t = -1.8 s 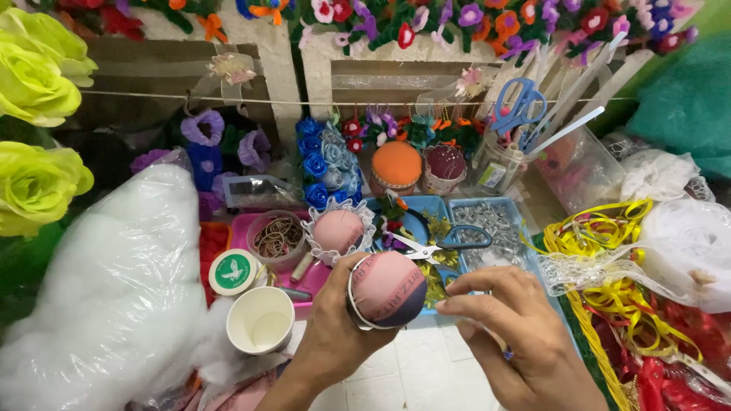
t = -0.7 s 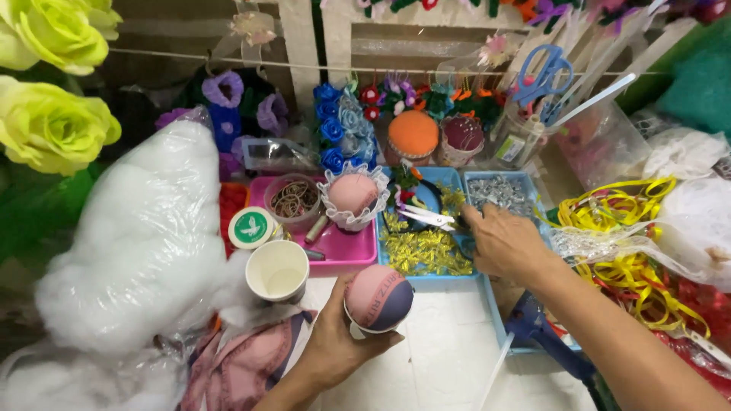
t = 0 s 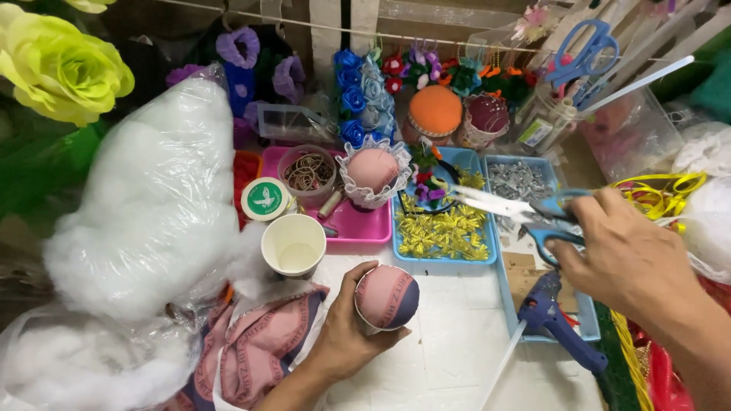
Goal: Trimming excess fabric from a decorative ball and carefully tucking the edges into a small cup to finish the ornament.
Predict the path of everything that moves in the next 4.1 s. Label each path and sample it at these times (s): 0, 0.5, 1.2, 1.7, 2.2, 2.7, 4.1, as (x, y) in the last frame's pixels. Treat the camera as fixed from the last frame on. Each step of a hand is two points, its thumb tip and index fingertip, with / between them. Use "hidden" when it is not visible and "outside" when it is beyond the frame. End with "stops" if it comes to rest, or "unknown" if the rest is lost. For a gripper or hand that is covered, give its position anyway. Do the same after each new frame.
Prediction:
pink and navy fabric ball in a paper cup: (386, 298) (389, 299) (390, 304) (397, 308) stops
scissors with teal and black handles: (528, 213) (517, 344) (501, 331) (492, 326) (503, 330) (518, 313) (511, 324)
left hand: (407, 334)/(375, 267) (408, 330)/(381, 272) (410, 329)/(385, 276) stops
right hand: (551, 242)/(570, 213) (568, 378)/(562, 322) (550, 365)/(559, 333) (525, 342)/(544, 332) (541, 350)/(557, 336) (560, 339)/(578, 319) (558, 348)/(564, 327)

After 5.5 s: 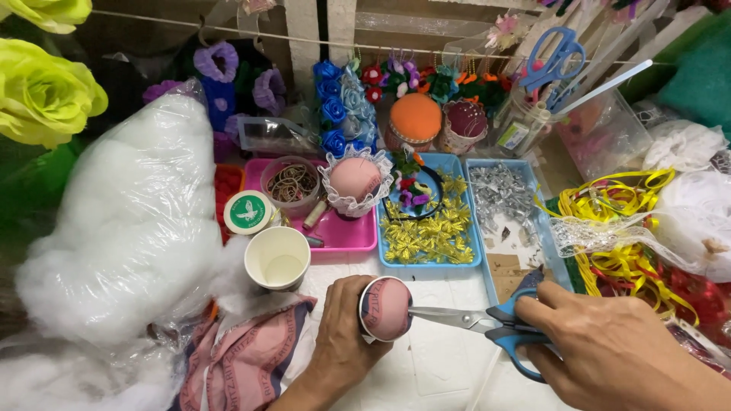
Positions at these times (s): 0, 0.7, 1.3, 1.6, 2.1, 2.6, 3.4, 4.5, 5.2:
pink and navy fabric ball in a paper cup: (385, 309) (374, 296) (387, 309) (389, 309) (393, 316) (394, 317) (396, 319) (385, 306) (378, 305)
scissors with teal and black handles: (487, 323) (482, 317) (459, 226) (446, 236) stops
left hand: (401, 325)/(376, 283) (383, 321)/(357, 272) (395, 324)/(367, 283) (396, 325)/(370, 282) (396, 330)/(382, 284) (396, 332)/(383, 284) (403, 327)/(386, 286) (386, 331)/(368, 272) (402, 349)/(367, 273)
right hand: (527, 345)/(535, 329) (512, 342)/(512, 314) (467, 251)/(488, 245) (464, 257)/(474, 255) (408, 327)/(413, 315) (412, 320)/(417, 317) (412, 328)/(429, 325) (450, 271)/(443, 246) (471, 261)/(469, 233)

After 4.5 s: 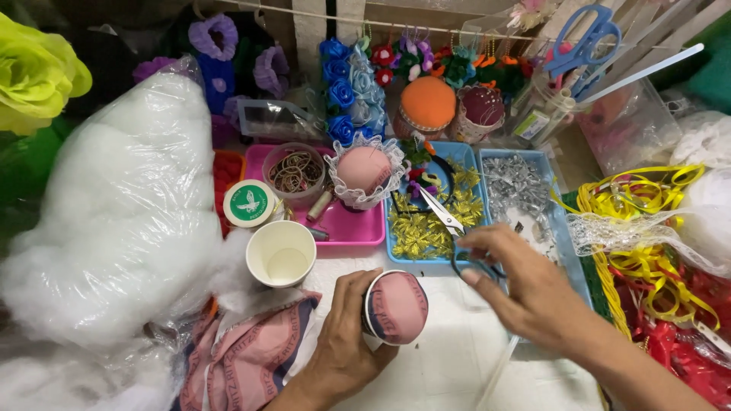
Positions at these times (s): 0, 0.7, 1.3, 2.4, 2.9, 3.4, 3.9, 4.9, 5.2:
pink and navy fabric ball in a paper cup: (395, 307) (388, 306) (385, 305) (391, 320) (385, 311) (385, 309) (387, 311) (404, 338) (384, 307)
left hand: (395, 333)/(378, 271) (413, 352)/(376, 271) (407, 331)/(376, 273) (407, 342)/(387, 283) (409, 347)/(377, 276) (405, 342)/(380, 277) (406, 335)/(382, 278) (415, 340)/(387, 299) (413, 336)/(363, 272)
right hand: (467, 274)/(459, 246) (484, 259)/(483, 229) (391, 331)/(400, 285) (410, 333)/(396, 303) (440, 300)/(411, 271) (415, 304)/(396, 280) (395, 328)/(379, 267) (413, 373)/(396, 310) (463, 337)/(443, 263)

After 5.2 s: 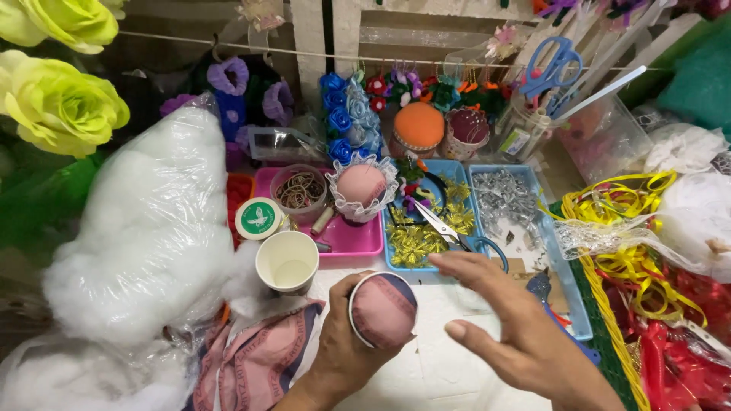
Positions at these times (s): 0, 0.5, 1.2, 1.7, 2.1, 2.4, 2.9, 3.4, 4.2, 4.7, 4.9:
pink and navy fabric ball in a paper cup: (383, 311) (403, 235) (394, 276) (409, 257) (420, 259) (410, 246) (415, 252) (410, 250) (397, 241) (401, 247) (396, 244)
left hand: (410, 337)/(361, 278) (438, 269)/(390, 198) (400, 324)/(396, 253) (429, 292)/(402, 222) (437, 289)/(414, 221) (431, 278)/(409, 215) (432, 283)/(411, 218) (420, 277)/(402, 215) (417, 268)/(399, 220) (422, 280)/(407, 221) (412, 274)/(396, 218)
right hand: (449, 324)/(430, 261) (449, 279)/(446, 216) (450, 278)/(441, 231) (459, 253)/(441, 213) (449, 264)/(426, 226) (438, 271)/(422, 222) (433, 286)/(420, 223) (416, 316)/(406, 238) (410, 309)/(398, 247) (413, 283)/(403, 224) (419, 290)/(404, 245)

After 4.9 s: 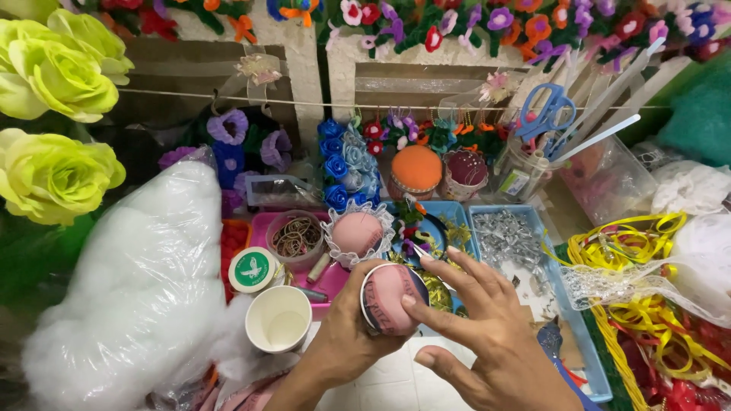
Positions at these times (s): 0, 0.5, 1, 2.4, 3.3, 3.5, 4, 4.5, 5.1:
pink and navy fabric ball in a paper cup: (393, 300) (403, 306) (401, 304) (401, 308) (405, 313) (406, 315) (406, 320) (402, 320) (411, 311)
left hand: (412, 332)/(394, 270) (416, 319)/(402, 275) (420, 332)/(396, 271) (420, 337)/(398, 272) (419, 342)/(401, 272) (423, 343)/(404, 275) (424, 343)/(403, 277) (422, 340)/(402, 276) (425, 346)/(410, 273)
right hand: (417, 353)/(401, 304) (397, 351)/(399, 292) (417, 340)/(408, 293) (426, 338)/(417, 284) (430, 339)/(411, 274) (433, 341)/(411, 284) (445, 336)/(416, 294) (436, 331)/(419, 291) (428, 339)/(424, 282)

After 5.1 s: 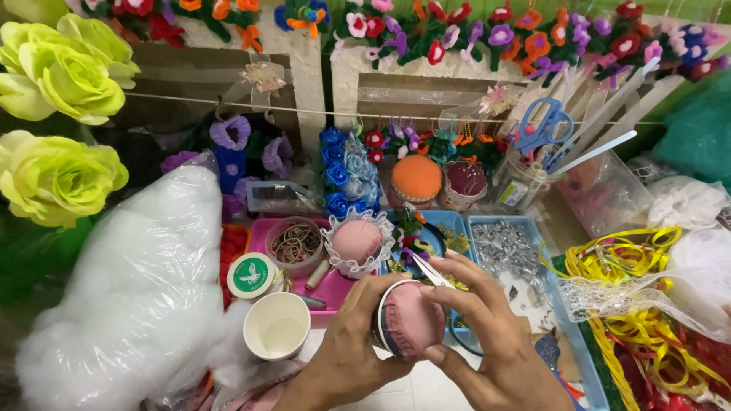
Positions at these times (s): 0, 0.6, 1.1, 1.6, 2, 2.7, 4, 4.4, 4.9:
pink and navy fabric ball in a paper cup: (409, 319) (406, 318) (383, 300) (404, 317) (401, 338) (413, 333) (409, 316) (410, 316) (404, 313)
left hand: (422, 353)/(409, 280) (423, 351)/(406, 280) (408, 345)/(376, 272) (422, 363)/(403, 283) (435, 372)/(417, 288) (438, 374)/(419, 289) (432, 355)/(400, 283) (431, 352)/(402, 284) (429, 348)/(394, 280)
right hand: (427, 347)/(423, 290) (416, 334)/(404, 283) (474, 308)/(475, 286) (446, 317)/(425, 284) (410, 342)/(377, 294) (439, 330)/(384, 285) (457, 363)/(436, 351) (441, 361)/(427, 348) (493, 325)/(481, 319)

